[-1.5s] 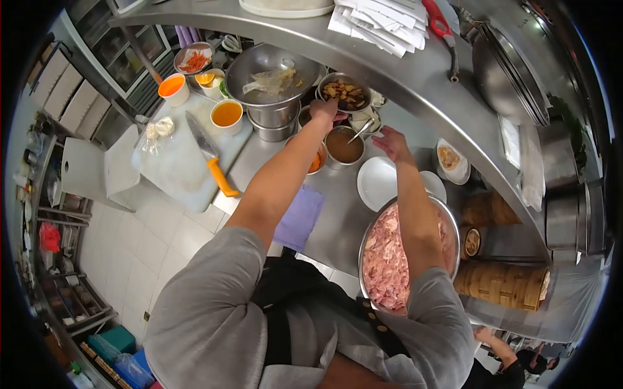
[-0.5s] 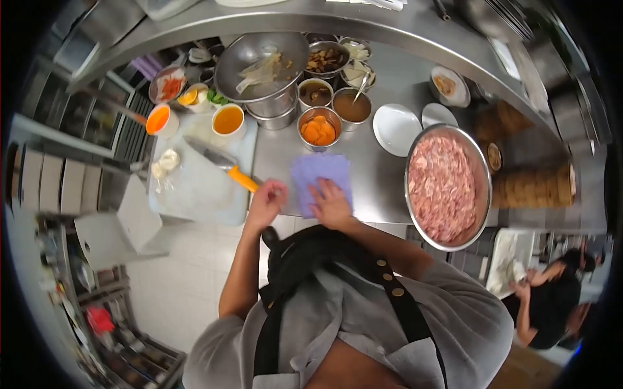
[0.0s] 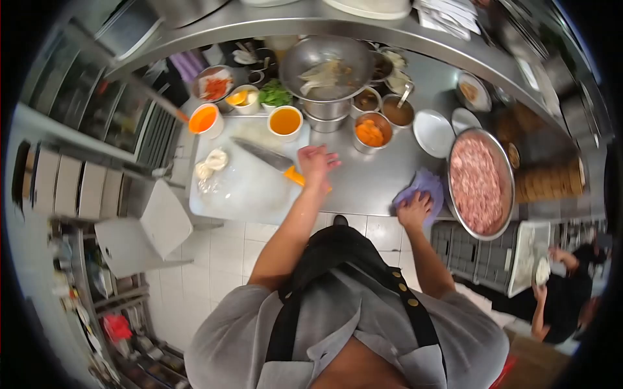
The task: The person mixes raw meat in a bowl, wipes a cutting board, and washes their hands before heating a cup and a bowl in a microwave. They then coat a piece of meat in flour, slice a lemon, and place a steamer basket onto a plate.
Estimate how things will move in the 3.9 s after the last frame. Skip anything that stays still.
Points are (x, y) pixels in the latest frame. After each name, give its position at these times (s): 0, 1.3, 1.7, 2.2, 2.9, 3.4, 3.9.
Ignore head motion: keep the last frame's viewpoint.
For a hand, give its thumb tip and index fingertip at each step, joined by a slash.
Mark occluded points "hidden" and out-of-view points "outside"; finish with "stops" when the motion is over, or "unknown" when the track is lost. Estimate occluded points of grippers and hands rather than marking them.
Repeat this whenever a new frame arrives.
purple cloth: (421, 193) (363, 177) (363, 177) hidden hidden hidden hidden
white paper cup of amber sauce: (285, 124) (322, 178) (396, 332) outside outside hidden hidden
left hand: (320, 143)/(313, 145) (274, 234)/(282, 229) (368, 269)/(377, 267) (353, 341)/(355, 335) unknown
right hand: (399, 200)/(412, 185) (340, 194)/(340, 201) (395, 348)/(388, 349) outside outside unknown

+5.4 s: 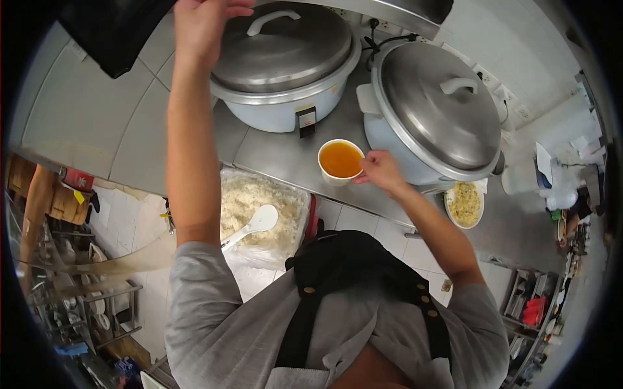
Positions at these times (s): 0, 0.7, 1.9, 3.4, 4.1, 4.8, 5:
beige lidded clay pot on a white plate: hidden outside outside hidden (571, 193) (527, 243) (532, 241)
right hand: (361, 158)/(361, 165) (356, 164)/(354, 160) outside unknown

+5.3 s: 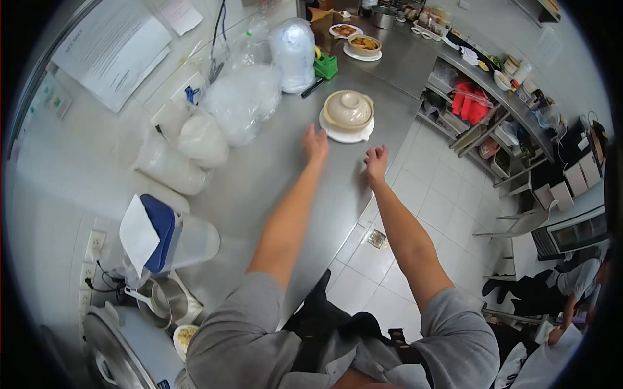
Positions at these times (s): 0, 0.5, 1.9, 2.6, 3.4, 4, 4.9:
beige clay pot lid: hidden hidden (148, 246) (130, 303) (373, 140) (365, 40) (362, 44)
left hand: (322, 130)/(310, 125) (291, 302)/(291, 289) (134, 251)/(132, 253) (104, 309)/(104, 300) (358, 123)/(357, 120) (341, 151)/(329, 140) (330, 107)/(322, 111)
right hand: (369, 145)/(382, 142) (298, 223)/(292, 206) (350, 327)/(354, 322) (175, 334)/(168, 329) (402, 130)/(384, 119) (368, 32)/(366, 26) (380, 84)/(376, 86)

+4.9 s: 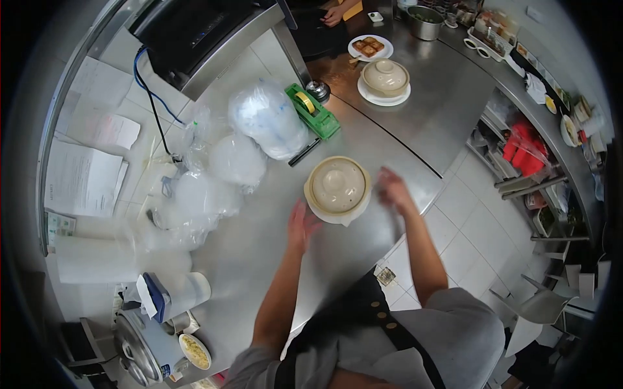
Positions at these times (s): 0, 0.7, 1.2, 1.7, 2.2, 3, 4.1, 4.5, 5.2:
white paper cup of amber sauce: (173, 377) (173, 377) (173, 377) (173, 377) (173, 377) (173, 377) (173, 377) (174, 372) outside
beige lidded clay pot on a white plate: (338, 187) (370, 141) (361, 148) stops
left hand: (301, 206)/(300, 199) (351, 199)/(349, 185) (274, 375)/(277, 370) (265, 370)/(268, 366) (304, 379)/(306, 374) (331, 377)/(328, 372) outside outside outside
right hand: (380, 169)/(380, 164) (401, 146)/(398, 146) (247, 369)/(235, 365) (294, 301)/(289, 288) (366, 141)/(366, 121) (337, 256)/(340, 252) (173, 376)/(175, 373) (173, 368)/(176, 368) outside

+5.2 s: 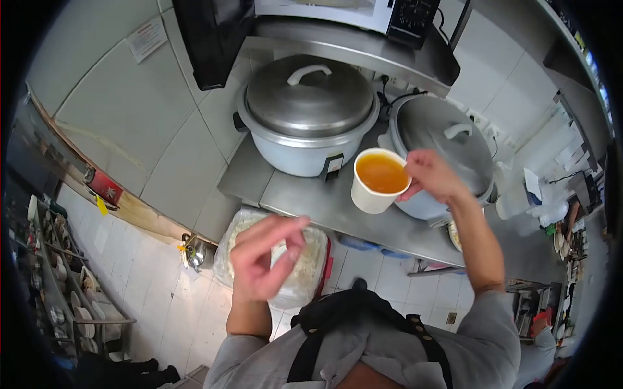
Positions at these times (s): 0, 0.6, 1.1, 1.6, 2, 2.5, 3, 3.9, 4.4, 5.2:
white paper cup of amber sauce: (379, 180) outside outside hidden hidden hidden hidden hidden hidden hidden
black microwave door: (212, 39) (212, 39) (212, 39) outside outside outside hidden hidden hidden hidden
left hand: (298, 249)/(308, 222) (294, 320)/(300, 315) (202, 202)/(198, 179) (404, 22)/(390, 14) (417, 16)/(404, 12) (414, 18)/(407, 12) (521, 82)/(517, 68) unknown
right hand: (405, 164)/(406, 172) outside outside (388, 312)/(394, 310) (419, 301)/(417, 301) (405, 328)/(402, 327) (431, 345)/(427, 345) (441, 369)/(440, 368) (427, 381)/(424, 379) outside

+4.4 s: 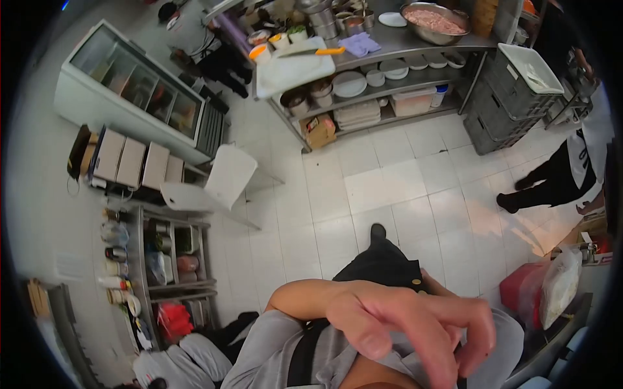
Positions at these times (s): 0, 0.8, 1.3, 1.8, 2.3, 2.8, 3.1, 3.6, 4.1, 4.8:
purple cloth: (360, 44) (360, 44) (384, 40) (347, 41) (358, 49) stops
cut lemon piece: hidden (276, 37) (276, 37) (276, 37) hidden hidden hidden hidden (275, 53) (275, 72)
left hand: (367, 353)/outside (389, 34)/(388, 31) (390, 41)/(383, 33) (288, 35)/(282, 31) (277, 34)/(276, 34) (280, 36)/(281, 35) (279, 34)/(278, 34) (281, 38)/(284, 35) (277, 50)/(276, 50) (275, 69)/(274, 70)
right hand: (408, 272)/(409, 272) (439, 115)/(436, 115) (404, 39)/(401, 36) (342, 45)/(334, 40) (335, 34)/(331, 32) outside outside outside (277, 31)/(276, 31) (274, 40)/(276, 36)

